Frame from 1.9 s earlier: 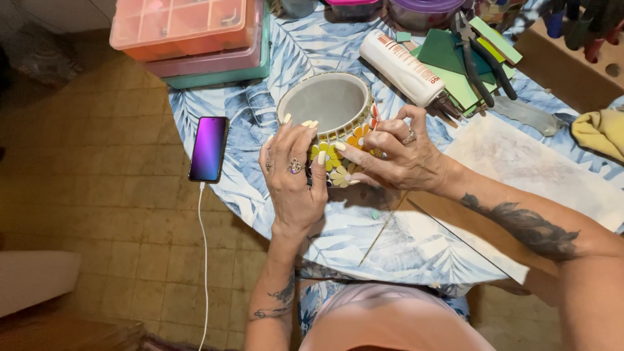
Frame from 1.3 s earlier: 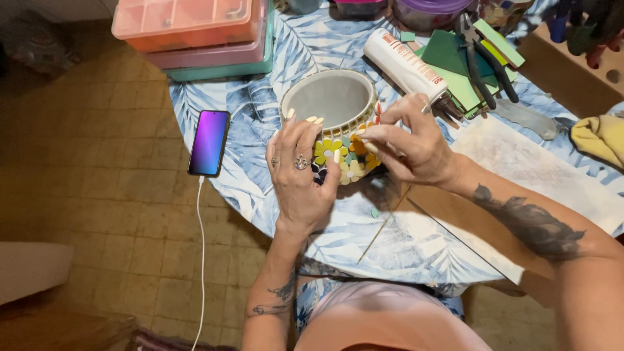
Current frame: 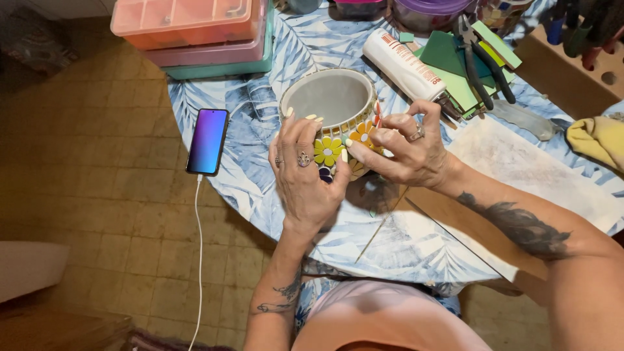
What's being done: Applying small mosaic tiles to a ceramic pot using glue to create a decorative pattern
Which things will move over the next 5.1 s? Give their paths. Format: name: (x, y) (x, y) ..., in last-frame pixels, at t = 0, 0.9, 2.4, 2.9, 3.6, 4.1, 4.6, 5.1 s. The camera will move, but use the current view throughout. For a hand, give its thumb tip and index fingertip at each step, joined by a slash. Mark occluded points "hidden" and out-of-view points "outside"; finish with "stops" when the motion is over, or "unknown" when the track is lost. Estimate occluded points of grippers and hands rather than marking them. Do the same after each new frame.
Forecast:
dark-handled pliers: (480, 55) (480, 55) (480, 55) (480, 55) (480, 55) (480, 55) (469, 44) (470, 52)
left hand: (341, 159)/(320, 124) (341, 230)/(317, 209) (316, 239)/(315, 229) (316, 240)/(316, 230) (296, 186)/(279, 171) (304, 205)/(287, 183) (378, 225)/(383, 209) (379, 222)/(382, 206)
right hand: (364, 144)/(352, 145) (417, 263)/(412, 253) (368, 255)/(367, 246) (368, 254)/(369, 248) (367, 254)/(370, 247) (373, 256)/(374, 248) (478, 84)/(496, 69) (487, 86)/(504, 67)

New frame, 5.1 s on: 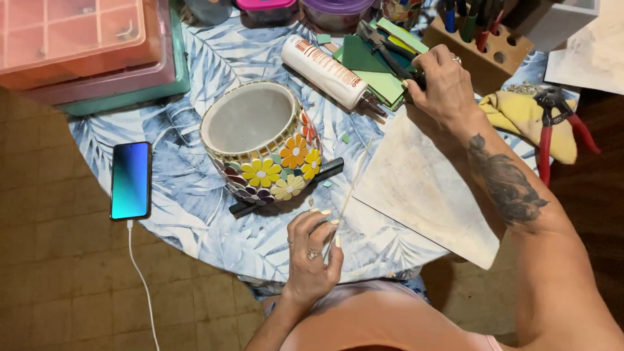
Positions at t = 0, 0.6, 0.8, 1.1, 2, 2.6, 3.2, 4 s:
small green leaf tile: (345, 138) (345, 138) (345, 138) (345, 138) hidden hidden hidden (336, 219)
left hand: (333, 240)/(333, 225) (320, 250)/(317, 236) (315, 253)/(311, 239) (319, 249)/(317, 235) (317, 246)/(316, 232) (319, 250)/(319, 236) (327, 253)/(329, 237) (340, 232)/(319, 218)
right hand: (409, 83)/(420, 63) (352, 126)/(351, 111) (364, 132)/(362, 126) (368, 137)/(366, 132) (347, 145)/(345, 134) (349, 143)/(345, 131) (353, 161)/(352, 161) (344, 215)/(341, 186)

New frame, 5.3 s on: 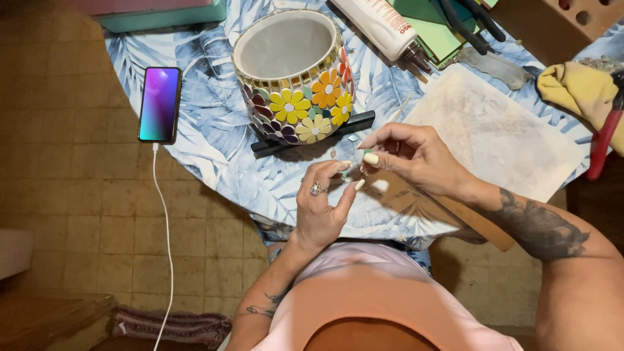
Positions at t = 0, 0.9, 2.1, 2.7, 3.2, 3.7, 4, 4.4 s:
flower mosaic ceramic pot: (293, 77) (290, 79) (305, 70) (299, 71) stops
left hand: (355, 181)/(345, 165) (271, 151)/(259, 138) (268, 150)/(265, 139) (268, 150)/(263, 139) (270, 150)/(263, 139) (271, 151)/(263, 138) (263, 151)/(247, 130) (244, 166)/(251, 171)
right hand: (369, 157)/(363, 145) (334, 111)/(297, 61) (316, 107)/(303, 76) (295, 109)/(291, 75) (295, 117)/(291, 78) unknown

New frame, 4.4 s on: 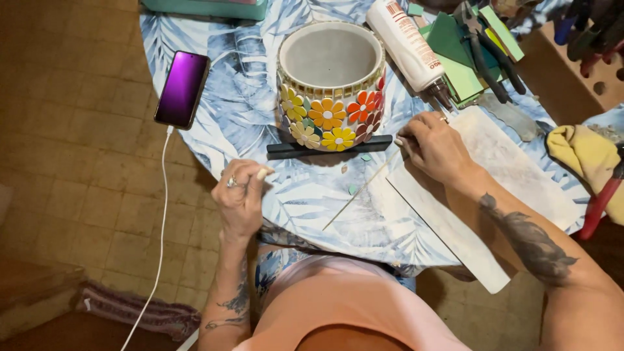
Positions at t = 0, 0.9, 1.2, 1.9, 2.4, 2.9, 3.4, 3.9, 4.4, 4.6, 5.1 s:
small green leaf tile: hidden (348, 111) (337, 111) (339, 110) (339, 109) (340, 108) (338, 113) (345, 182) (362, 200) (367, 194) (369, 186)
left hand: (263, 168)/(268, 174) (313, 180)/(310, 185) (324, 157)/(318, 138) (337, 147)/(329, 121) (333, 148)/(328, 122) (325, 150)/(320, 131) (309, 157)/(308, 139) (342, 186)/(343, 176) (358, 202)/(357, 196) (360, 194)/(364, 192) (366, 196)/(368, 180)
right hand: (401, 140)/(405, 133) (355, 116)/(354, 120) (345, 113)/(346, 119) (345, 115)/(355, 109) (349, 119)/(350, 106) (351, 117)/(352, 104) (342, 110)/(352, 106) (339, 186)/(347, 190) (363, 205)/(368, 202) (373, 200)/(371, 193) (376, 190)/(376, 184)

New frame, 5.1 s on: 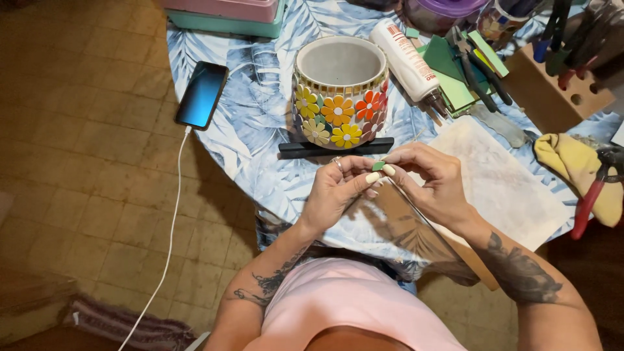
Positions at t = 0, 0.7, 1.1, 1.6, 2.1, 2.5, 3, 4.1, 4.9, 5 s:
white glue bottle: (406, 62) (406, 62) (406, 62) (438, 30) (537, 123) (520, 132) (518, 133) (520, 121) (441, 64) (429, 68)
small green leaf tile: (378, 166) (380, 173) (380, 183) (375, 177) (387, 172) (384, 176) (382, 175) (385, 181) (381, 177) (387, 192)
left hand: (376, 176)/(377, 164) (386, 185)/(385, 174) (377, 187)/(376, 181) (372, 180)/(370, 172) (383, 173)/(380, 166) (383, 178)/(381, 170) (380, 178)/(379, 170) (382, 184)/(378, 175) (376, 183)/(375, 176) (380, 195)/(382, 188)
right hand: (386, 167)/(385, 161) (389, 175)/(385, 174) (425, 78)/(438, 67) (435, 64)/(455, 32) (499, 167)/(605, 101) (468, 173)/(556, 105) (470, 175)/(556, 114) (470, 161)/(566, 118) (430, 70)/(445, 61) (420, 74)/(440, 67)

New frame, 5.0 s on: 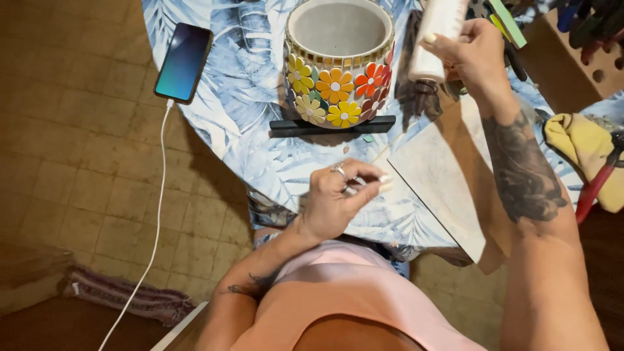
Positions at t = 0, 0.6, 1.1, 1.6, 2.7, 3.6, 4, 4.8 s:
white glue bottle: (439, 34) (409, 25) stops
small green leaf tile: (385, 179) (369, 151) (373, 161) (358, 135) (349, 88) stops
left hand: (378, 182)/(380, 174) (365, 157)/(376, 154) (367, 166)/(364, 163) (343, 149)/(359, 149) (312, 134)/(316, 124) (339, 130)/(338, 101) (341, 127)/(338, 100) (333, 124)/(332, 101)
right hand: (429, 42)/(452, 34) (415, 122)/(414, 109) (377, 169)/(382, 159) (361, 144)/(367, 132) (351, 95)/(353, 87) (353, 96)/(355, 95) (352, 97)/(359, 95) (348, 93)/(358, 96)

